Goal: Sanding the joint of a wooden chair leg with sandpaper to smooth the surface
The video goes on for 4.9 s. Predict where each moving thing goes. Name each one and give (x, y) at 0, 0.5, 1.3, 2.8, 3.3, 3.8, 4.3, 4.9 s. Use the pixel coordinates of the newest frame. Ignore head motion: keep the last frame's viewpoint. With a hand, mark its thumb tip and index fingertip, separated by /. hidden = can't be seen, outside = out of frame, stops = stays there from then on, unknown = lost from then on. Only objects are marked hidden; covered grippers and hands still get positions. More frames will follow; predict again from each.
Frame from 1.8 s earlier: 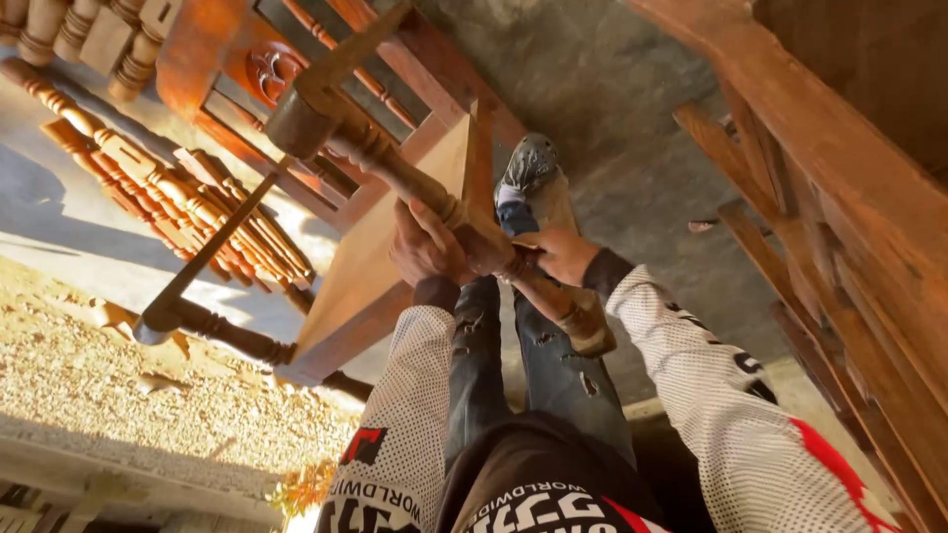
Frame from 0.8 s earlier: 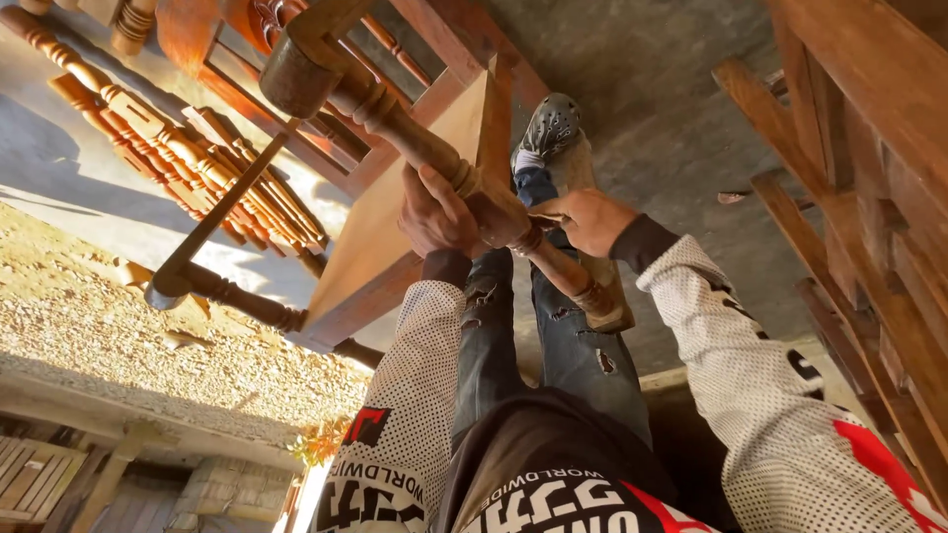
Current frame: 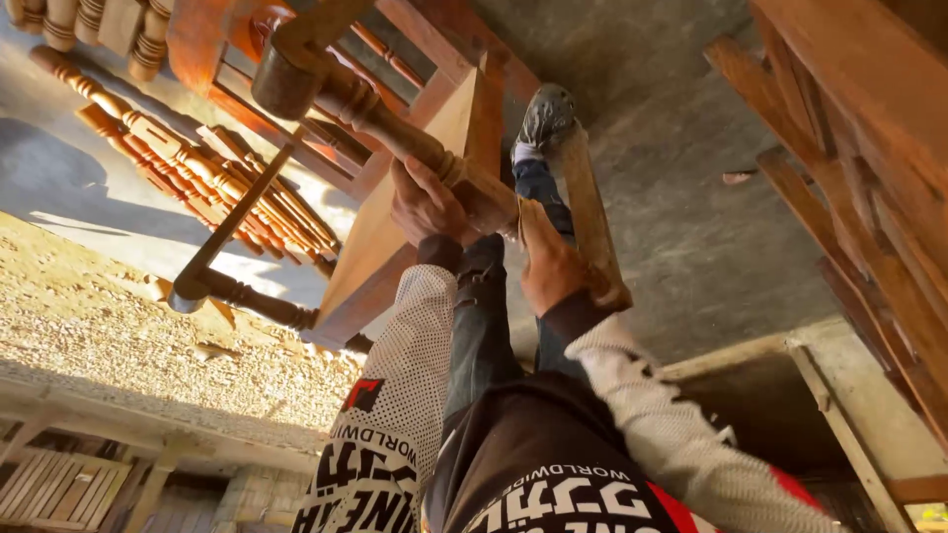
folded brown sandpaper: (520, 222) (527, 235) (534, 242) (517, 222) (518, 219) (508, 237) (512, 238) (574, 214)
left hand: (413, 167)/(408, 154) (414, 162)/(390, 146) (415, 158)/(394, 143) (411, 166)/(401, 152) (408, 165)/(404, 159) (410, 172)/(403, 164) (408, 174)/(398, 162) (405, 160)/(397, 151)
right hand: (528, 254)/(517, 220) (526, 266)/(527, 223) (516, 262)/(534, 209) (495, 256)/(504, 255) (486, 253)/(498, 237) (497, 256)/(535, 205) (487, 275)/(494, 260) (598, 176)/(575, 171)

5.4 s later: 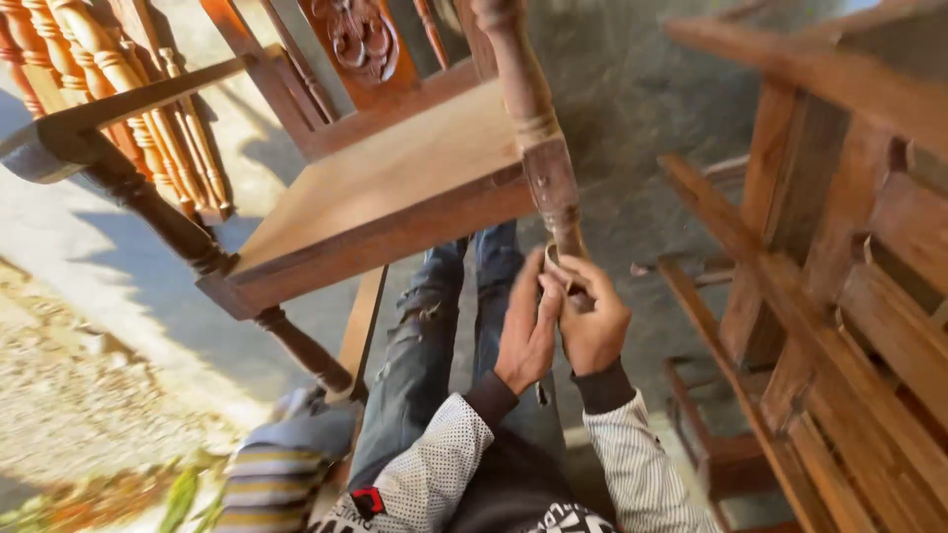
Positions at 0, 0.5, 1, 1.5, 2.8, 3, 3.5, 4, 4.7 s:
folded brown sandpaper: (563, 275) (512, 256) (558, 243) (557, 254) (579, 238) (592, 255) (588, 239) (574, 259) (602, 237)
left hand: (551, 281)/(536, 237) (510, 269)/(494, 243) (553, 250)/(550, 223) (566, 256)/(539, 240) (591, 245)/(588, 249) (586, 259)/(605, 251) (606, 238)/(570, 245) (570, 254)/(602, 252) (607, 242)/(612, 258)
right hand: (541, 275)/(557, 255) (587, 143)/(607, 108) (527, 54)/(517, 63) (509, 60)/(514, 76) (512, 82)/(515, 90) (518, 82)/(517, 94) (518, 78)/(517, 94) (515, 77)/(517, 76) (519, 72)/(531, 68)

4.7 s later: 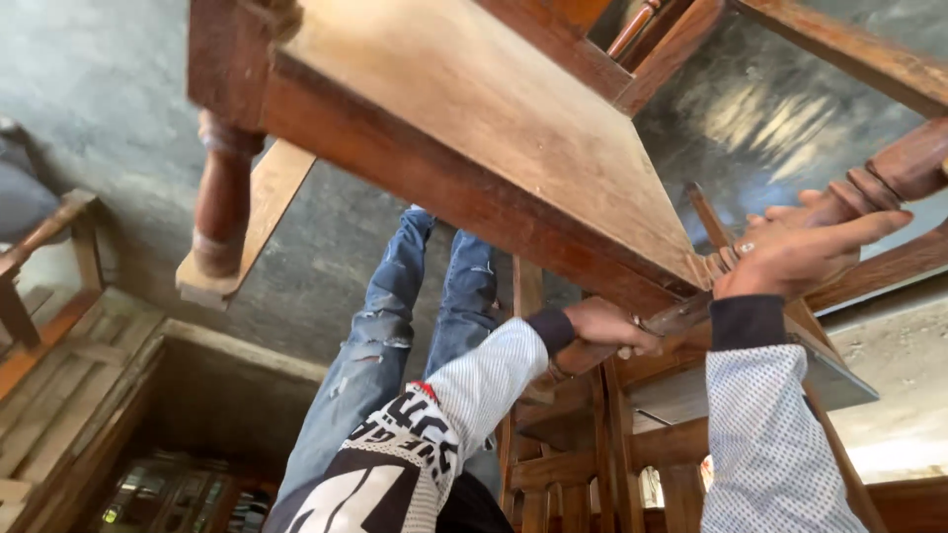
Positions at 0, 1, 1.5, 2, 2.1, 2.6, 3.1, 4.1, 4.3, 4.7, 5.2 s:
folded brown sandpaper: (640, 327) (644, 302) (634, 304) (610, 297) (604, 313) (609, 324) (600, 317) (633, 461) (598, 338) (624, 436) (535, 379)
left hand: (647, 338)/(629, 348) (647, 318)/(622, 322) (638, 322)/(620, 306) (620, 325)/(620, 336) (611, 322)/(614, 330) (629, 336)/(644, 364) (612, 349)/(626, 351) (617, 441)/(644, 397) (600, 351)/(594, 290) (611, 436)/(619, 425) (523, 392)/(530, 386)
right hand: (898, 230)/(824, 193) (896, 210)/(825, 179) (910, 206)/(815, 180) (851, 209)/(764, 179) (855, 208)/(766, 184) (880, 213)/(792, 198) (854, 196)/(773, 185) (911, 203)/(818, 177) (919, 207)/(833, 180) (937, 214)/(844, 183) (797, 377)/(780, 339)

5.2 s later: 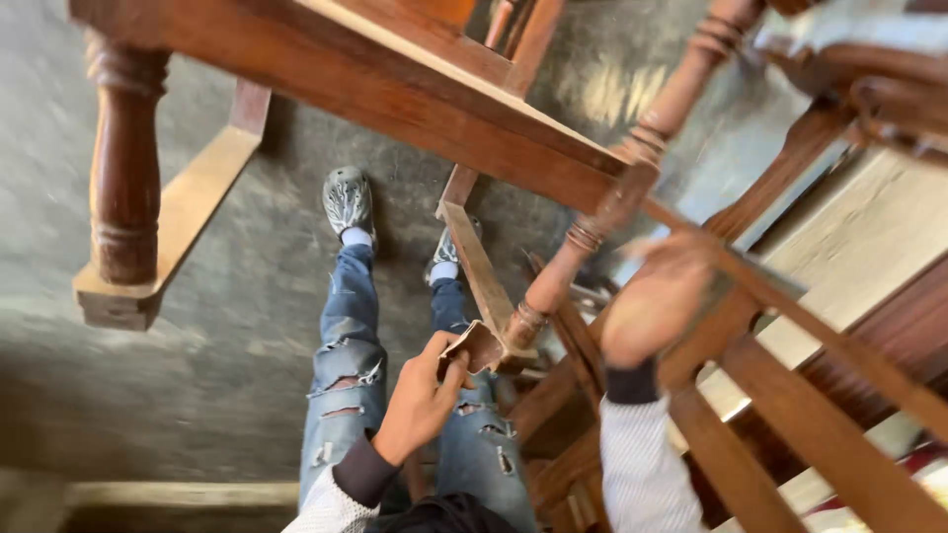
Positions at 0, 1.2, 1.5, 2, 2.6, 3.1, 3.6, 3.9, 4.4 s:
folded brown sandpaper: (474, 349) (608, 249) (593, 235) (591, 232) (584, 250) (592, 240) (589, 222) (587, 218) (568, 239)
left hand: (464, 365)/(471, 359) (547, 25)/(535, 40) (544, 26)/(536, 40) (552, 23)/(547, 32) (556, 16)/(551, 29) (556, 19)/(544, 33) stops
right hand: (691, 267)/(668, 242) (631, 226)/(611, 238) (605, 214)/(595, 222) (599, 203)/(591, 218) (593, 224)/(586, 232) (603, 219)/(591, 222) (591, 214)/(589, 213) (583, 215)/(584, 210) (582, 221)/(575, 221)

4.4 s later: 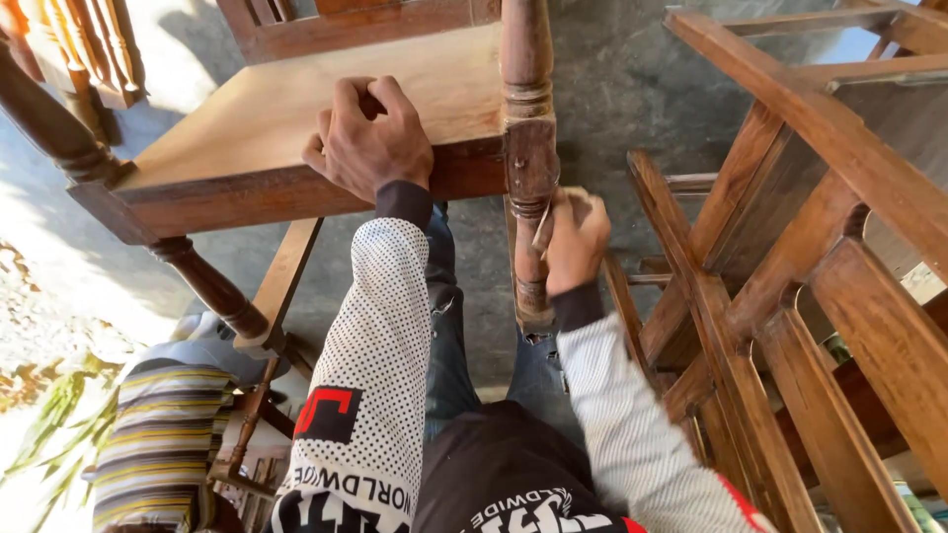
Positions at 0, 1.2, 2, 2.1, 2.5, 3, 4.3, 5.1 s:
folded brown sandpaper: (551, 221) (546, 217) (567, 178) (559, 163) (563, 203) (550, 209) hidden hidden
left hand: (374, 82)/(384, 95) (372, 79)/(375, 94) (376, 69)/(381, 83) (377, 72)/(381, 93) (373, 60)/(380, 79) (371, 58)/(377, 78) (408, 36)/(410, 63) (404, 27)/(410, 52)
right hand: (559, 197)/(556, 196) (559, 194)/(569, 197) (556, 170)/(564, 166) (556, 151)/(562, 151) (562, 183)/(564, 185) (559, 193)/(556, 192) unknown

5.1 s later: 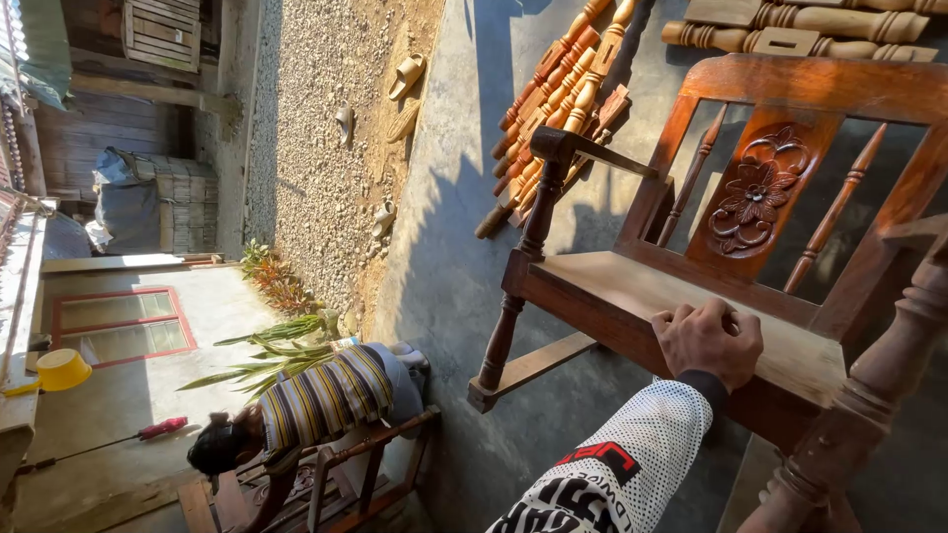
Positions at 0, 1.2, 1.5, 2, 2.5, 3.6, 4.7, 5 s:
folded brown sandpaper: hidden hidden (776, 471) (690, 513) outside (764, 513) (747, 504) (751, 508)
left hand: (741, 317)/(732, 329) (722, 329)/(713, 338) (679, 311)/(675, 319) (677, 317)/(671, 323) (681, 316)/(675, 327) (721, 442)/(719, 440) (732, 479)/(722, 492) (734, 481)/(733, 503)

